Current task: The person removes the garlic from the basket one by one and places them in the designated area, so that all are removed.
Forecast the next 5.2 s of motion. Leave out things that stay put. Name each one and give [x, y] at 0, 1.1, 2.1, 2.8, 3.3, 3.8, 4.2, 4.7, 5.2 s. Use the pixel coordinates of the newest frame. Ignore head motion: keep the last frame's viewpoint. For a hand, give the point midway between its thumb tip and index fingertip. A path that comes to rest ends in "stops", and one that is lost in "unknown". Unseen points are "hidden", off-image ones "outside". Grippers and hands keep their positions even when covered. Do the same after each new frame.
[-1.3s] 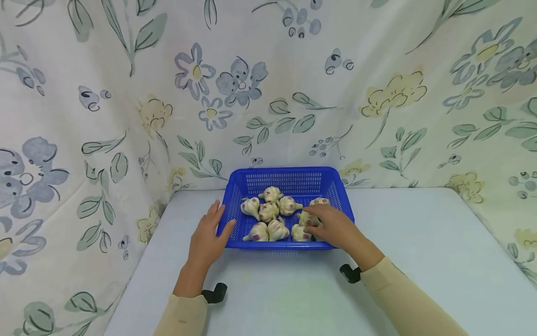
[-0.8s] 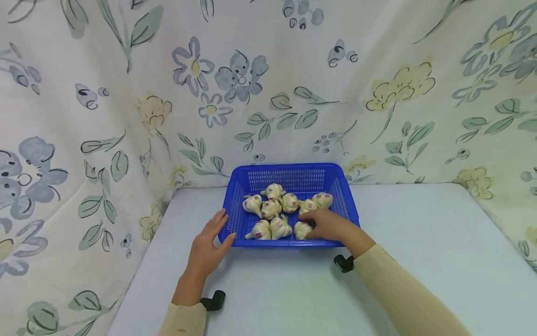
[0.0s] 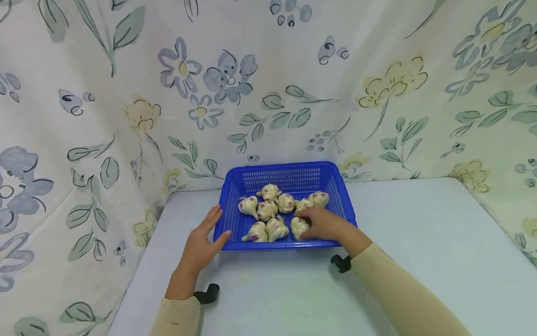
garlic bulb: [300, 228] [298, 215] [298, 211] [325, 187] [350, 178] [373, 186] [368, 195] [364, 200] [364, 200]
right hand: [295, 228] [294, 216] [295, 210] [326, 184] [354, 176] [378, 183] [371, 193] [366, 197] [367, 198]

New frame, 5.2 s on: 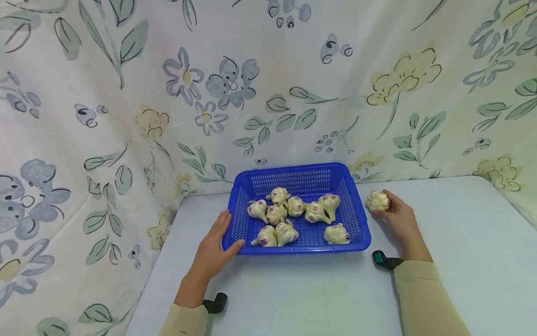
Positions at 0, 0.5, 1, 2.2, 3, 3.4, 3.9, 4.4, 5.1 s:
garlic bulb: [336, 234] [336, 234] [336, 234] [336, 234] [324, 234] [318, 234] [318, 234] [313, 232] [309, 219]
right hand: [381, 199] [381, 199] [381, 199] [332, 210] [321, 237] [313, 236] [313, 239] [310, 234] [305, 221]

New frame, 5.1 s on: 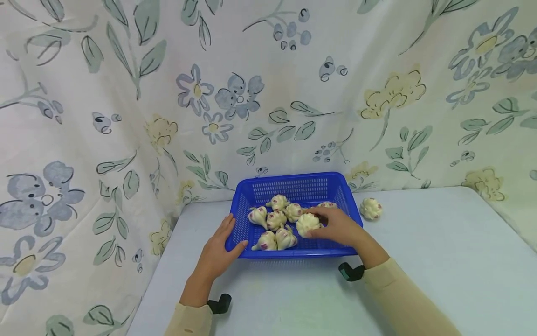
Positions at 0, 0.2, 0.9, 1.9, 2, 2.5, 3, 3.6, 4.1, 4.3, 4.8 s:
garlic bulb: [308, 224] [310, 220] [323, 203] [335, 201] [336, 201] [346, 197] [385, 190] [398, 204] [398, 210] stops
right hand: [304, 224] [306, 220] [322, 201] [333, 198] [334, 198] [346, 195] [386, 187] [401, 200] [403, 207] stops

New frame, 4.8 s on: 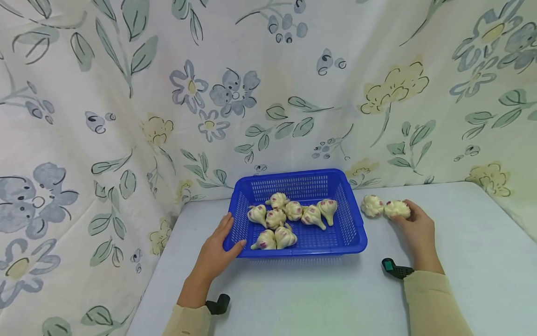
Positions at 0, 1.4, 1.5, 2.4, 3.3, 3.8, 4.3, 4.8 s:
right hand: [402, 207] [406, 207] [406, 207] [407, 196] [283, 214] [281, 227] [282, 235] [279, 236]

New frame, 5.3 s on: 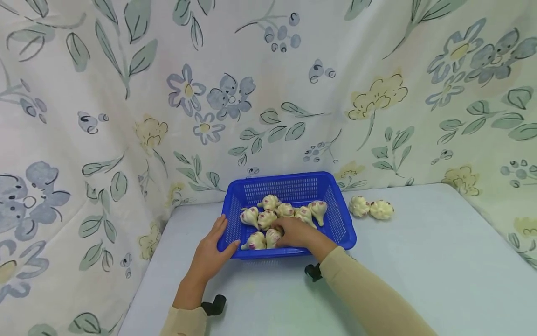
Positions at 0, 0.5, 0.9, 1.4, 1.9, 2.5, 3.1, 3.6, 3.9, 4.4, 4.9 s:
garlic bulb: [273, 237] [272, 235] [270, 227] [272, 221] [319, 196] [398, 188] [414, 207] [411, 210] [407, 210] [405, 210] [401, 209]
right hand: [272, 239] [269, 238] [267, 228] [272, 221] [321, 196] [402, 186] [418, 205] [415, 209] [411, 208] [413, 210] [408, 211]

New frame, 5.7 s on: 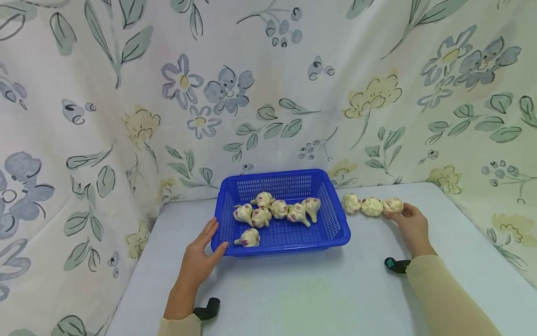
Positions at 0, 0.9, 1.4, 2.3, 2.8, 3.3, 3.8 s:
right hand: [398, 207] [391, 190] [340, 186] [259, 208] [249, 225] [247, 234] [246, 240]

